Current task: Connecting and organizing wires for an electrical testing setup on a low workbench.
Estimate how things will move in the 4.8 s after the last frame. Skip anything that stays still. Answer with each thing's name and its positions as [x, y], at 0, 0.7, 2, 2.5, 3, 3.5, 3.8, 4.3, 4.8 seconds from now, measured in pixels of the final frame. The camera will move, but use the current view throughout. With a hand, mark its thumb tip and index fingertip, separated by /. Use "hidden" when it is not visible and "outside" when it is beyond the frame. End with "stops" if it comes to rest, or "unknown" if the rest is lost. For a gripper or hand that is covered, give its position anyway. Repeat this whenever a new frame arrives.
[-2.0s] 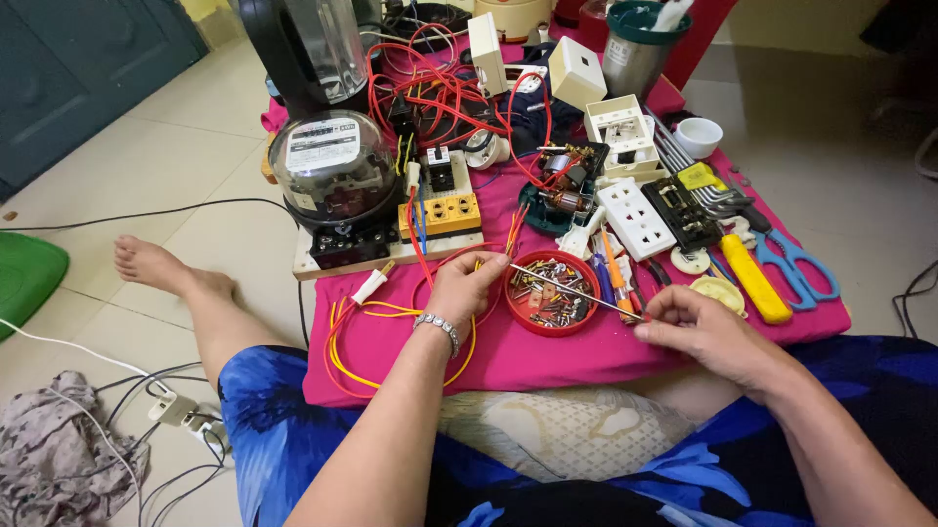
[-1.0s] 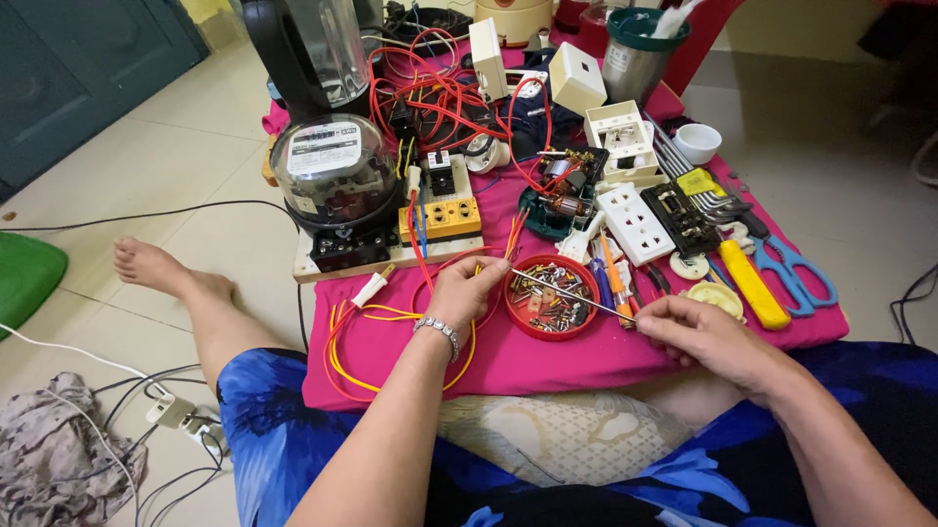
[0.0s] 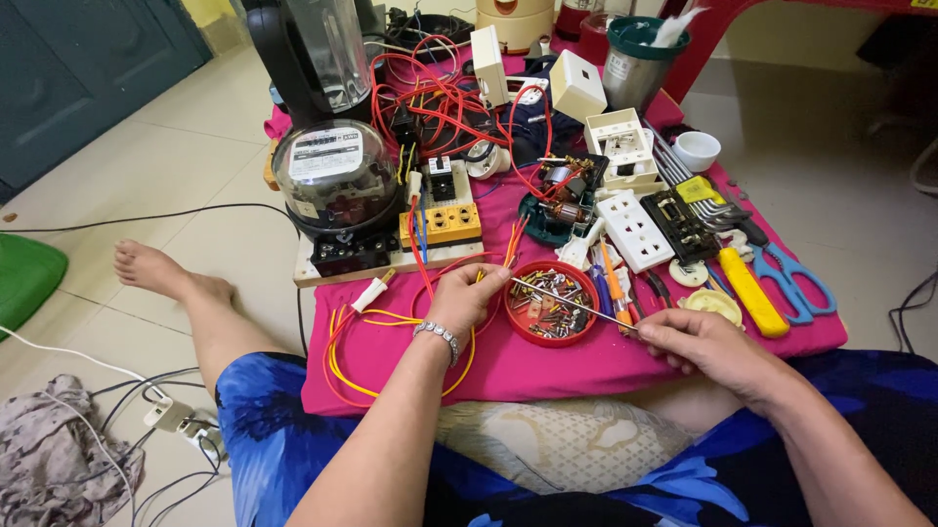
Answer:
long screwdriver with red handle: [602, 315] [602, 316] [634, 276] [621, 290] stops
left hand: [503, 273]/[504, 277] [504, 274]/[506, 275] [506, 272]/[505, 272] [520, 282]/[516, 280] [483, 256]/[485, 254] [504, 266]/[509, 259] [516, 264]/[513, 219] [480, 283]/[465, 269] [484, 297]/[489, 298]
right hand: [647, 330]/[634, 343] [644, 332]/[635, 345] [678, 302]/[659, 315] [662, 310]/[653, 325] stops

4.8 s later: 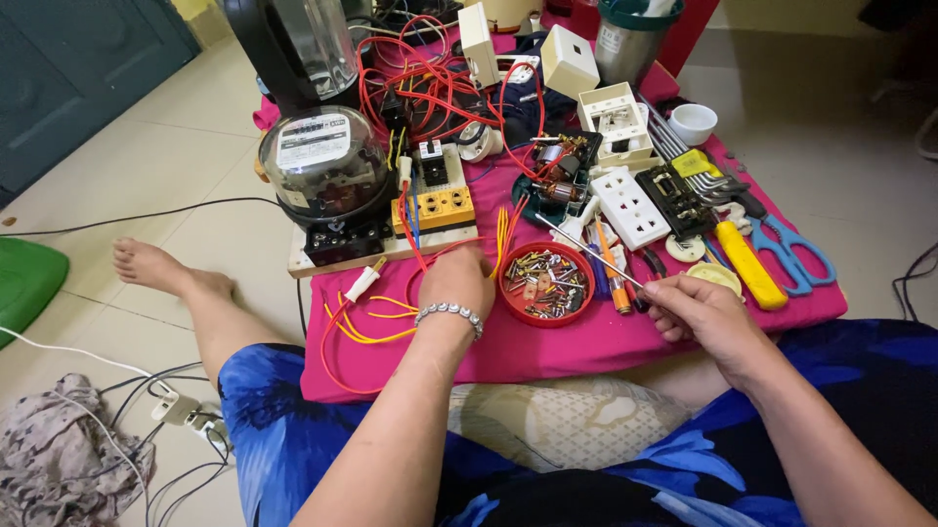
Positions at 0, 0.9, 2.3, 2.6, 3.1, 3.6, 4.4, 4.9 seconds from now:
long screwdriver with red handle: [613, 268] [611, 266] [613, 267] [612, 266] [597, 276] [591, 290] [605, 277] [604, 276]
bunch of yellow wires: [405, 315] [401, 291] stops
white two-pin plug: [362, 283] [362, 283] [507, 203] [489, 234] [483, 233] [460, 230] [520, 243] [503, 230]
looped red wire: [322, 356] [322, 356] [491, 316] [500, 326] [496, 328] [493, 334] [498, 343] [497, 331]
left hand: [478, 279]/[483, 280] [458, 263]/[448, 276] [510, 215]/[499, 175] [497, 253]/[486, 233] [486, 244]/[475, 239] [469, 231]/[460, 232] [517, 259]/[510, 239] [506, 247]/[499, 228]
right hand: [655, 287]/[644, 298] [654, 287]/[645, 298] [658, 288]/[644, 296] [653, 289]/[646, 296] [636, 310]/[632, 300] [632, 319]/[629, 315] [642, 305]/[640, 306] [638, 306]/[635, 306]

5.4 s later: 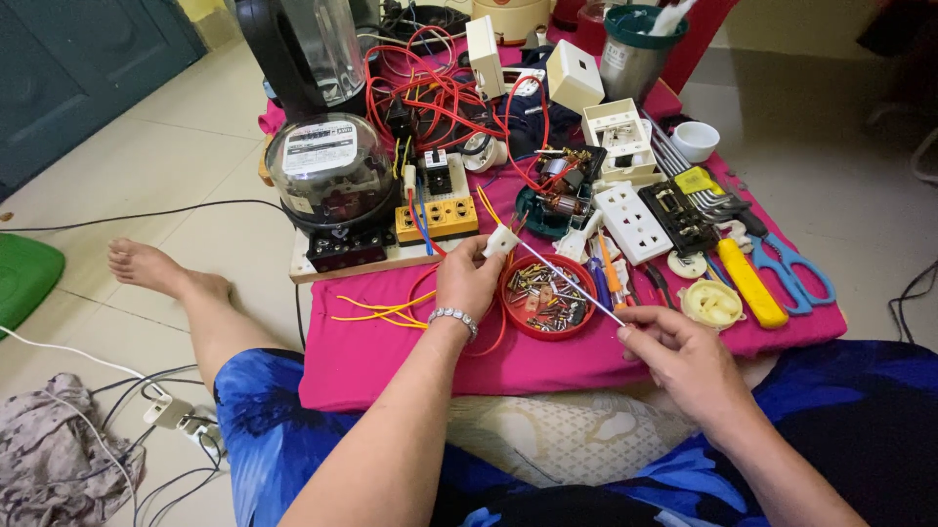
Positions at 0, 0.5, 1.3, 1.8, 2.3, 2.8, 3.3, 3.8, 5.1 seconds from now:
long screwdriver with red handle: [598, 305] [584, 305] [580, 318] [580, 318] [578, 318] [580, 311] stops
right hand: [630, 336]/[622, 318] [615, 337]/[606, 319] [620, 335]/[617, 353] [611, 337]/[583, 322] [607, 333]/[582, 319] [600, 347]/[591, 318] [617, 343]/[591, 323] [606, 341]/[600, 306] [611, 342]/[604, 324]

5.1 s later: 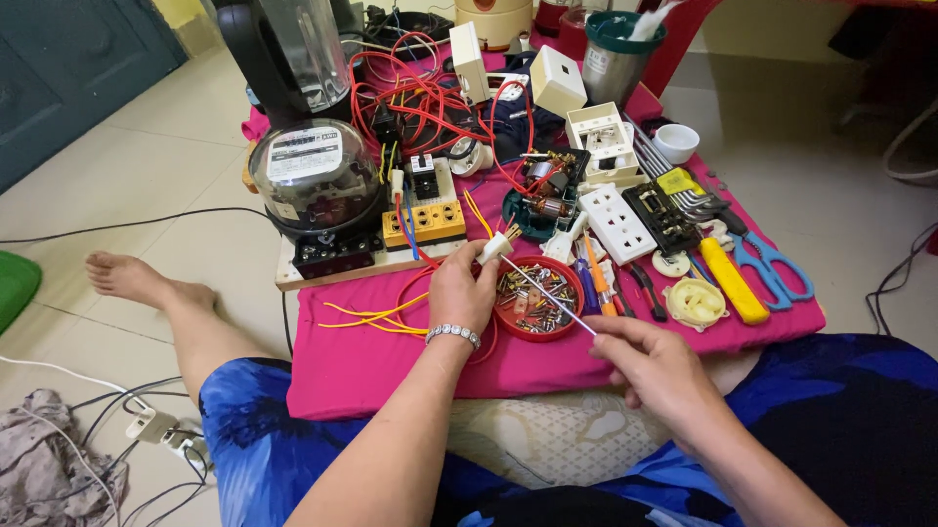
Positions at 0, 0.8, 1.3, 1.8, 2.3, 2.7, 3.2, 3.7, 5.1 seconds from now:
long screwdriver with red handle: [573, 316] [574, 317] [583, 313] [584, 324] [589, 321] [590, 317] [598, 318] [594, 314] [590, 332]
white two-pin plug: [495, 249] [491, 242] [500, 242] [502, 248] [503, 254] [501, 253] [513, 259] [495, 256] [500, 257]
right hand: [598, 345]/[591, 327] [603, 340]/[592, 327] [616, 347]/[604, 329] [612, 369]/[599, 339] [619, 352]/[601, 333] [623, 355]/[605, 323] [633, 355]/[614, 326] [630, 349]/[611, 326] [630, 349]/[606, 348]

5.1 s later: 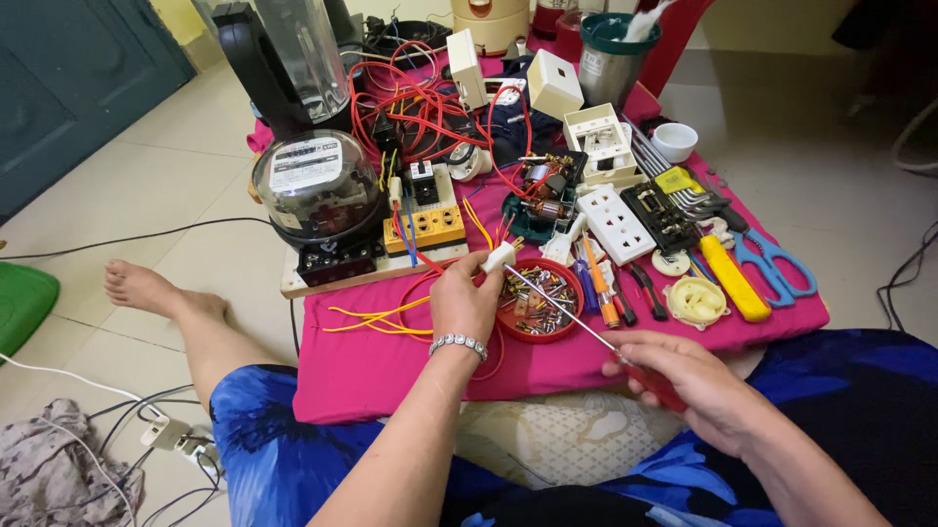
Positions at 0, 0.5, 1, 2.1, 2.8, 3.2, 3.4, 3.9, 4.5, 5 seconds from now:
long screwdriver with red handle: [589, 331] [587, 322] [591, 321] [601, 328] [597, 322] [599, 308] [605, 304] [586, 226] [577, 229] [575, 238]
white two-pin plug: [498, 258] [501, 256] [503, 258] [514, 261] [493, 253] [489, 253] [494, 252] [528, 245] [539, 270] [548, 278]
left hand: [496, 273]/[484, 257] [496, 273]/[486, 257] [499, 273]/[488, 256] [503, 273]/[506, 251] [493, 267]/[481, 257] [497, 272]/[482, 255] [490, 259]/[485, 253] [530, 266]/[520, 240] [554, 290]/[541, 263] [558, 300]/[548, 273]
right hand: [629, 347]/[606, 347] [628, 352]/[605, 335] [626, 357]/[606, 332] [635, 347]/[613, 335] [629, 355]/[610, 332] [637, 335]/[615, 322] [633, 343]/[617, 322] [557, 247]/[569, 258] [547, 253]/[568, 260] [553, 268]/[568, 273]

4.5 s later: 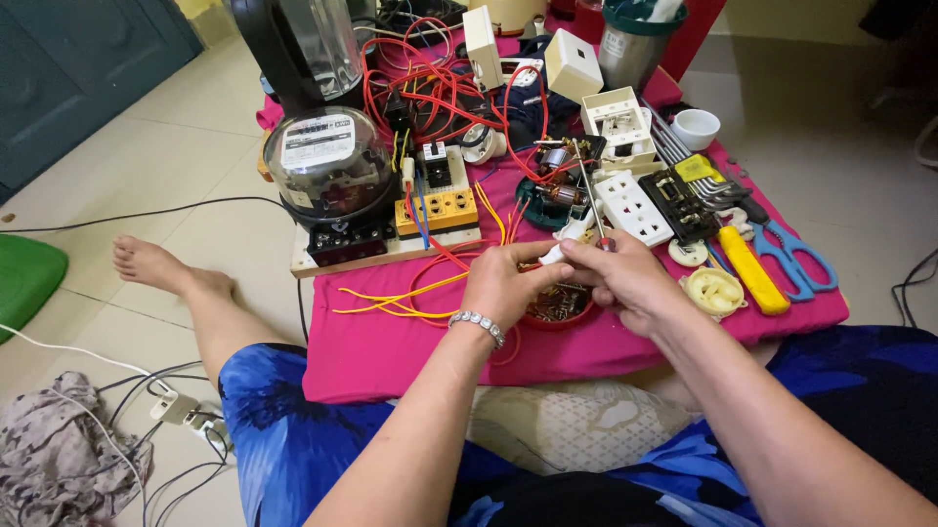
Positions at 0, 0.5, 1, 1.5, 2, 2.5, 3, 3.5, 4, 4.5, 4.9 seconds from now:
long screwdriver with red handle: [595, 214] [593, 222] [601, 219] [657, 197] [655, 196] [606, 196] [618, 194] [613, 198] [605, 192] [588, 209] [644, 214]
white two-pin plug: [554, 255] [564, 263] [559, 249] [521, 238] [528, 238] [551, 244] [563, 246] [562, 256] [563, 256] [558, 265] [599, 248]
white plug cover: hidden hidden [575, 280] [623, 239] [609, 254] hidden hidden hidden hidden hidden hidden
left hand: [569, 275]/[556, 248] [573, 286]/[563, 259] [552, 263]/[548, 252] [511, 243]/[511, 241] [513, 245]/[514, 241] [539, 241]/[542, 235] [553, 244]/[538, 237] [551, 252]/[549, 248] [551, 257]/[537, 235] [557, 256]/[574, 241] [524, 241]/[530, 230]
right hand: [563, 238]/[584, 246] [569, 253]/[585, 259] [583, 264]/[604, 259] [624, 249]/[644, 232] [632, 253]/[644, 245] [569, 251]/[591, 241] [579, 253]/[600, 243] [579, 260]/[598, 249] [583, 260]/[598, 246] [572, 260]/[574, 244] [609, 248]/[622, 239]

